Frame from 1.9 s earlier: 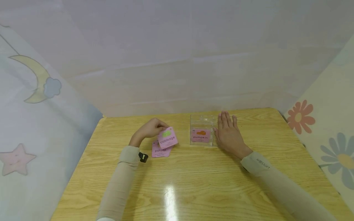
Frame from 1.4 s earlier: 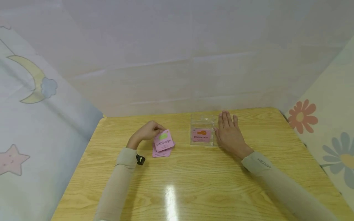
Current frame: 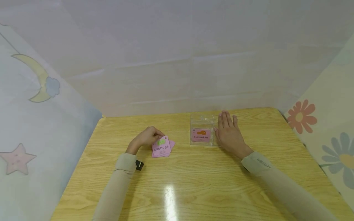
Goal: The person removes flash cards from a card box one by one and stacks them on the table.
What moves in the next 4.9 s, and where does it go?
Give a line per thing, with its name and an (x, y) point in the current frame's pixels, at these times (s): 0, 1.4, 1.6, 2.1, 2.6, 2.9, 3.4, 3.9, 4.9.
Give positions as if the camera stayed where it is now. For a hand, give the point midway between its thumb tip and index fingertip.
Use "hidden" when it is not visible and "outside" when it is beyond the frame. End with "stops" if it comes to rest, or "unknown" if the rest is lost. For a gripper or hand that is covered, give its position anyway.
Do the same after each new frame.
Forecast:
left hand: (165, 137) (168, 133) (170, 133) (181, 133) (190, 133) (194, 132) (199, 130) (207, 131) (212, 134)

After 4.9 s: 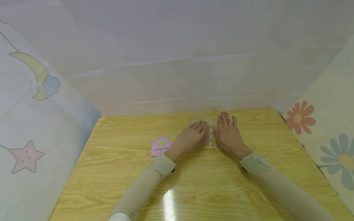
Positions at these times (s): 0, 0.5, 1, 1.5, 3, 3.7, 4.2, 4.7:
pink pumpkin flash card: (206, 136) (206, 136) (206, 136) (208, 136) (207, 136) (204, 132) (205, 131) (200, 128)
left hand: (211, 134) (209, 132) (208, 132) (208, 133) (209, 136) (207, 130) (206, 127) (198, 124)

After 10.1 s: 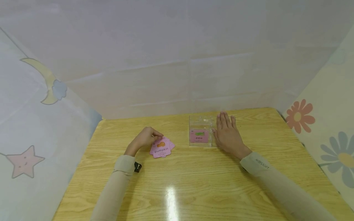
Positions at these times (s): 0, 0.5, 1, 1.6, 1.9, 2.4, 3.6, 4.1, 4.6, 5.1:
pink pea flash card: (199, 136) (199, 136) (199, 136) (199, 136) (199, 136) (199, 136) (199, 136) (199, 136) (199, 136) (206, 137)
left hand: (164, 138) (169, 136) (174, 133) (184, 126) (187, 125) (193, 123) (206, 131) (208, 133) (206, 132) (205, 132)

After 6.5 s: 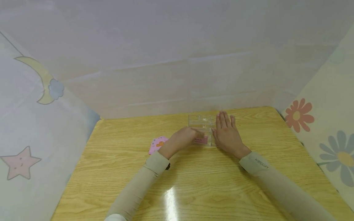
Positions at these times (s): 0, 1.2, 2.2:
pink pea flash card: (200, 139) (188, 133) (176, 135)
left hand: (204, 139) (190, 127) (178, 127)

